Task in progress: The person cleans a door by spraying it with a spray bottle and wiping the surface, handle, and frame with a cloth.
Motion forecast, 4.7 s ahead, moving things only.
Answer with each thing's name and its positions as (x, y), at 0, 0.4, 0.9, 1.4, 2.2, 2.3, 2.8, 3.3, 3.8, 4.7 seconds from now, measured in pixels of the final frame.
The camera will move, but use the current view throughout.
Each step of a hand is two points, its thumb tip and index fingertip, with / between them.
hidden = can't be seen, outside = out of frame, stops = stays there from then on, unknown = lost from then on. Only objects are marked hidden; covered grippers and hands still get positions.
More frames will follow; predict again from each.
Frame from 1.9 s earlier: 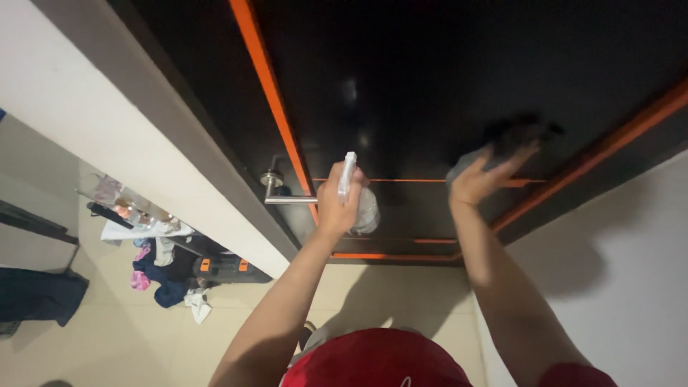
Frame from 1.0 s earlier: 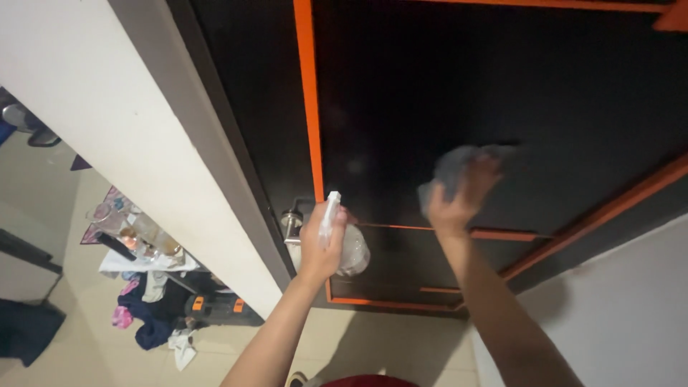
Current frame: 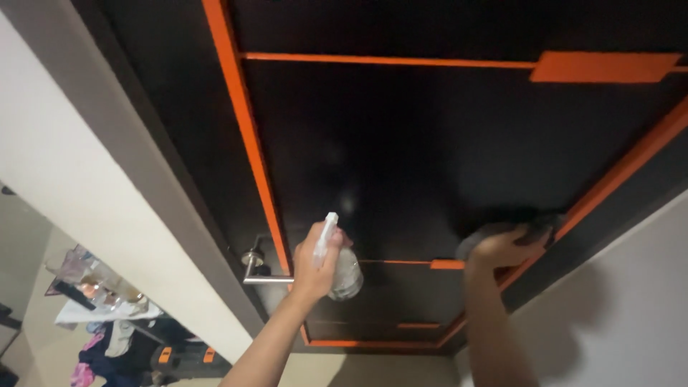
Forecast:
clear spray bottle: (338, 261) (339, 261) (321, 260) (274, 271) (260, 273) (265, 273) (280, 273) (302, 270) (313, 275) (313, 275)
gray cleaning cloth: (505, 235) (499, 231) (486, 221) (434, 205) (335, 138) (301, 142) (501, 156) (455, 208) (409, 256) (441, 275)
left hand: (338, 235)/(340, 230) (337, 235)/(340, 233) (320, 237)/(323, 233) (272, 247)/(277, 242) (258, 250)/(265, 244) (261, 250)/(267, 244) (275, 249)/(281, 244) (296, 247)/(300, 243) (309, 253)/(313, 250) (309, 255)/(315, 252)
right hand: (523, 227)/(548, 228) (517, 221)/(545, 219) (482, 214)/(531, 218) (430, 201)/(462, 211) (303, 156)/(299, 124) (288, 156)/(281, 120) (492, 152)/(533, 126) (460, 205)/(498, 196) (426, 255)/(452, 260) (462, 274)/(474, 278)

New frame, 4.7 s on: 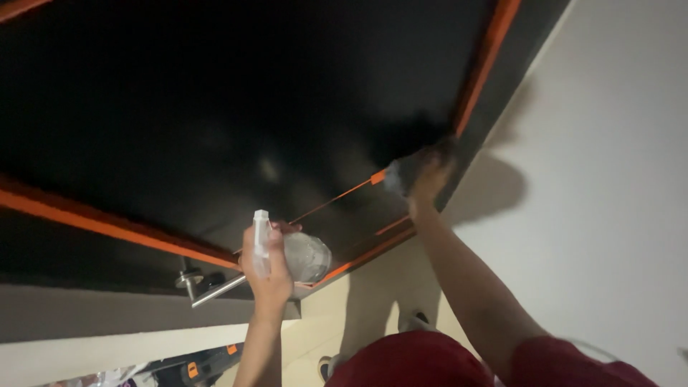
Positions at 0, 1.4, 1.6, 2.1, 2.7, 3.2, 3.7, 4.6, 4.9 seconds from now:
clear spray bottle: (292, 250) (283, 256) (283, 259) (291, 263) (284, 278) (264, 302) (218, 340) (203, 354) (216, 343)
gray cleaning cloth: (414, 170) (406, 103) (398, 161) (416, 151) (393, 193) (380, 201) (335, 225) (293, 239) (326, 218)
left hand: (276, 234)/(281, 227) (265, 242)/(269, 234) (266, 246)/(269, 238) (273, 248)/(274, 241) (264, 263)/(267, 256) (242, 287)/(247, 280) (196, 330)/(199, 320) (187, 340)/(188, 329) (198, 329)/(200, 318)
right hand: (433, 159)/(444, 156) (409, 96)/(432, 58) (408, 146)/(426, 127) (415, 146)/(436, 128) (423, 177)/(435, 177) (392, 194)/(398, 195) (353, 219)/(356, 224) (280, 231)/(272, 242) (338, 198)/(326, 200)

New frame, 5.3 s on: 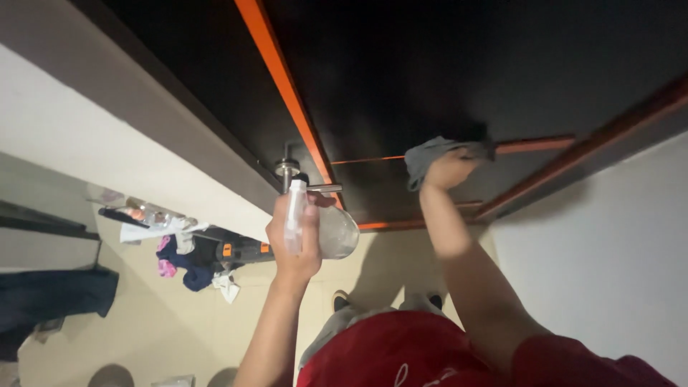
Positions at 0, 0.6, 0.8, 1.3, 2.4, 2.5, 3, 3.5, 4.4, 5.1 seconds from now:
clear spray bottle: (323, 225) (301, 227) (295, 230) (287, 238) (265, 241) (262, 242) (253, 245) (254, 248) (274, 242) (299, 232)
gray cleaning cloth: (441, 157) (349, 147) (393, 145) (347, 86) (294, 130) (308, 150) (275, 121) (345, 146) (383, 82) (422, 162)
left hand: (310, 204)/(311, 195) (288, 209)/(289, 199) (282, 212)/(282, 202) (273, 220)/(273, 208) (251, 221)/(253, 211) (250, 222)/(252, 211) (240, 227)/(240, 215) (240, 231)/(239, 220) (261, 223)/(261, 213) (287, 213)/(286, 208)
right hand: (463, 148)/(464, 150) (382, 114)/(372, 109) (432, 80)/(423, 68) (326, 118)/(326, 89) (285, 158)/(256, 146) (297, 175)/(273, 164) (294, 143)/(263, 132) (332, 184)/(325, 178) (373, 108)/(360, 94) (428, 181)/(410, 167)

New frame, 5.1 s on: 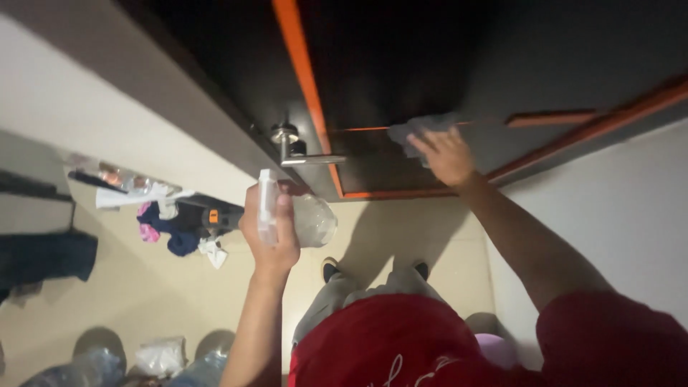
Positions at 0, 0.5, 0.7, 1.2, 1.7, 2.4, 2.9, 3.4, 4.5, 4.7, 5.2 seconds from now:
clear spray bottle: (299, 214) (341, 191) (362, 181) (391, 182) (400, 176) (385, 173) (334, 185) (312, 204) (364, 186) (375, 186) (400, 188)
gray cleaning cloth: (424, 133) (465, 103) (424, 125) (479, 139) (472, 140) (450, 131) (416, 141) (349, 150) (416, 164) (493, 158) (483, 161)
left hand: (284, 194)/(284, 187) (327, 168)/(325, 160) (352, 158)/(351, 150) (382, 160)/(381, 154) (394, 150)/(388, 145) (377, 152)/(368, 143) (317, 165)/(318, 163) (294, 186)/(292, 177) (359, 169)/(357, 157) (370, 167)/(366, 155) (392, 165)/(388, 156)
right hand: (429, 154)/(411, 139) (453, 112)/(490, 91) (414, 145)/(423, 118) (459, 151)/(473, 132) (511, 125)/(511, 115) (485, 115)/(494, 117) (440, 129)/(449, 126) (425, 137)/(433, 132) (469, 154)/(473, 150) (526, 152)/(526, 148) (522, 155)/(525, 147)

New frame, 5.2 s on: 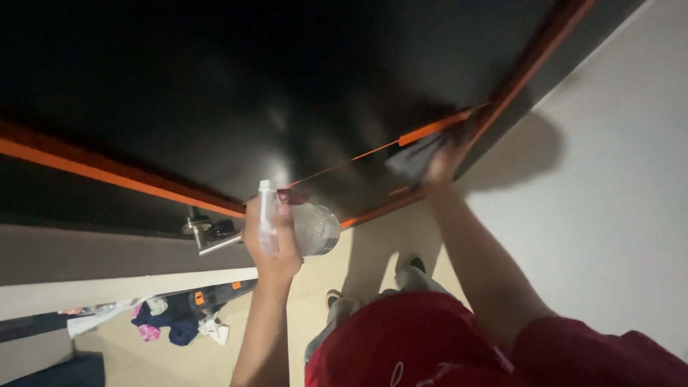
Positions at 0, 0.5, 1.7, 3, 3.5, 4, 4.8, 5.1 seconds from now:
clear spray bottle: (300, 224) (304, 221) (247, 250) (247, 249) (303, 213) (334, 189) (340, 177) (356, 166)
gray cleaning cloth: (421, 154) (450, 150) (447, 106) (386, 144) (436, 113) (480, 92) (474, 71) (500, 64)
left hand: (282, 206)/(279, 197) (287, 201)/(286, 192) (228, 231)/(229, 220) (225, 234)/(227, 224) (284, 193)/(283, 185) (324, 167)/(320, 157) (332, 155)/(329, 146) (352, 141)/(349, 133)
right hand: (452, 137)/(455, 128) (466, 139)/(476, 128) (443, 93)/(483, 104) (386, 169)/(366, 153) (442, 114)/(476, 86) (463, 99)/(512, 74) (475, 73)/(518, 50) (524, 47)/(561, 38)

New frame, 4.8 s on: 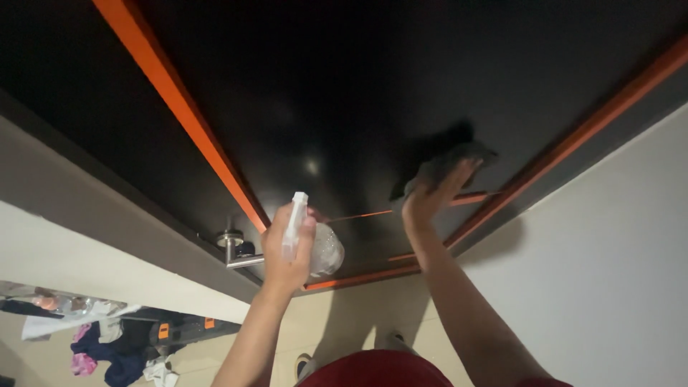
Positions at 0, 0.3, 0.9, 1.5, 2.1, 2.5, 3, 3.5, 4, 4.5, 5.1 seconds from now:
clear spray bottle: (314, 240) (328, 233) (324, 247) (230, 274) (217, 272) (234, 271) (227, 276) (213, 280) (226, 277) (263, 266) (299, 243)
gray cleaning cloth: (446, 170) (470, 167) (473, 165) (402, 155) (308, 205) (433, 195) (439, 157) (263, 180) (346, 210) (451, 185) (517, 126)
left hand: (310, 219)/(310, 211) (329, 211)/(328, 204) (327, 229)/(326, 221) (224, 256)/(228, 247) (206, 260)/(209, 249) (222, 254)/(224, 242) (215, 258)/(219, 248) (199, 264)/(203, 254) (213, 259)/(216, 248) (252, 245)/(254, 236) (287, 225)/(289, 218)
right hand: (447, 172)/(482, 161) (489, 158)/(520, 157) (486, 156)/(523, 156) (399, 162)/(437, 140) (290, 229)/(271, 213) (436, 185)/(460, 171) (454, 159)/(491, 146) (240, 200)/(228, 179) (344, 216)/(347, 202) (453, 192)/(490, 171) (512, 134)/(559, 102)

